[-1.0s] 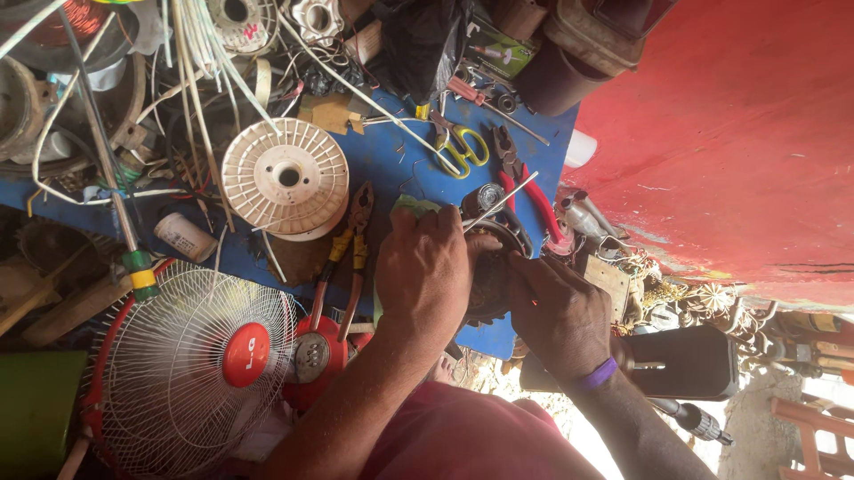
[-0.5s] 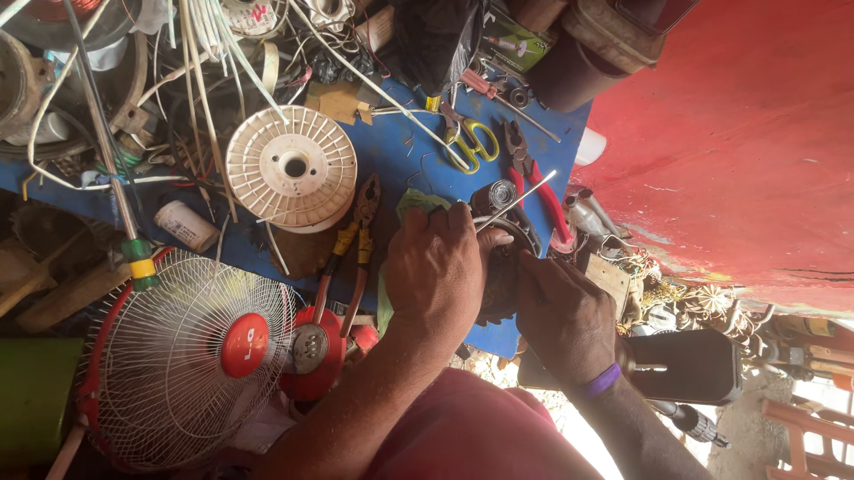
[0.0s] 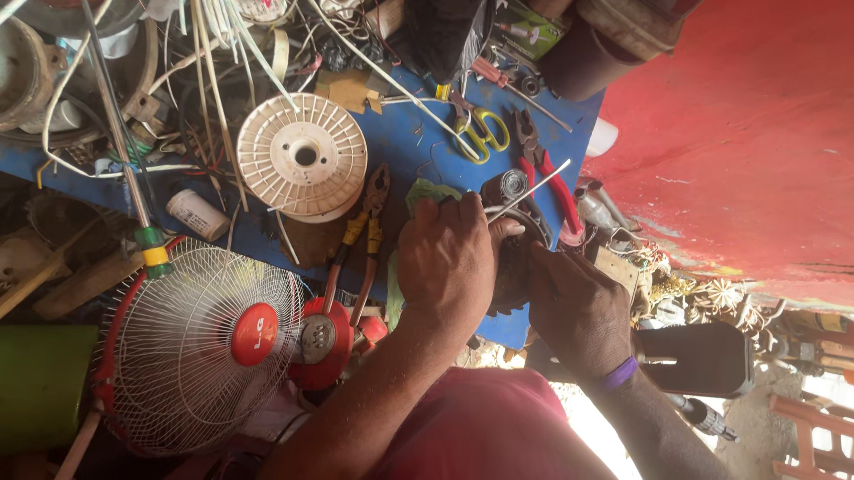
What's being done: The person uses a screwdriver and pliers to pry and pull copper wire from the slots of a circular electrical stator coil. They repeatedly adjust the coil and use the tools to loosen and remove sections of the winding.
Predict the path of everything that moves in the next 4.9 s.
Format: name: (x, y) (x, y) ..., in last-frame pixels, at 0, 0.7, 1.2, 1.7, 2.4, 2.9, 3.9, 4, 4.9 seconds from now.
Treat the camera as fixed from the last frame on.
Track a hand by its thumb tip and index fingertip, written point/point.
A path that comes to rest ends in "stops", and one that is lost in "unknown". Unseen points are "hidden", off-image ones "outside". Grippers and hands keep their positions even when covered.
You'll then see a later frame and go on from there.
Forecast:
left hand: (519, 226)/(471, 226) (516, 225)/(472, 222) (519, 224)/(474, 223) (515, 226)/(472, 221) (519, 225)/(476, 204) (518, 225)/(476, 209) (516, 225)/(475, 201) stops

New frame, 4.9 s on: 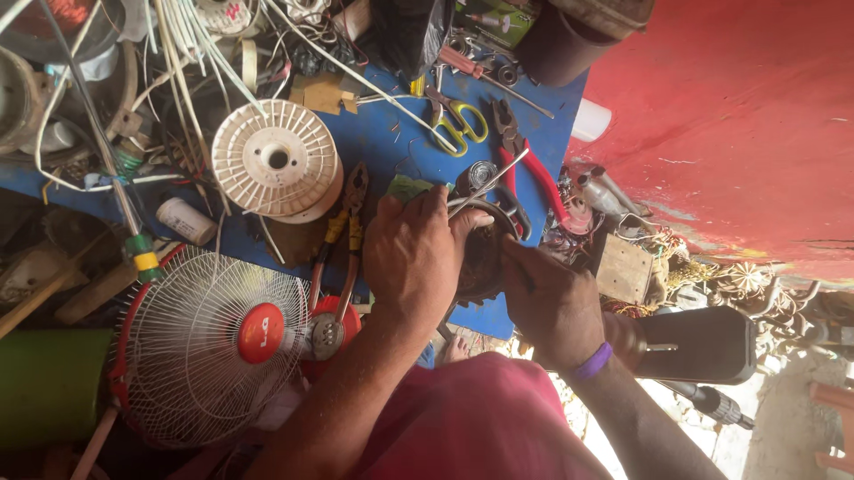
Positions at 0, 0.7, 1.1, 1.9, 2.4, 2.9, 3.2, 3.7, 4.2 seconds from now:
circular stator coil in metal housing: (476, 253) (475, 254) (473, 247) (465, 244) (458, 246) (465, 247) (479, 260) (466, 265) (472, 265)
thin white stick: (490, 183) (486, 185) (490, 236) (471, 179) (477, 194) (495, 213) (470, 211) (505, 196) (506, 198)
left hand: (484, 215)/(441, 198) (484, 212)/(441, 195) (474, 225)/(448, 226) (471, 237)/(456, 248) (460, 238)/(445, 247) (469, 253)/(465, 238) (452, 245)/(446, 228) (512, 225)/(462, 174) (512, 219)/(444, 206)
right hand: (508, 264)/(506, 241) (505, 256)/(502, 235) (544, 272)/(544, 253) (493, 267)/(497, 249) (494, 273)/(498, 253) (538, 275)/(527, 276) (539, 294)/(527, 283) (514, 278)/(514, 260) (505, 271)/(504, 253)

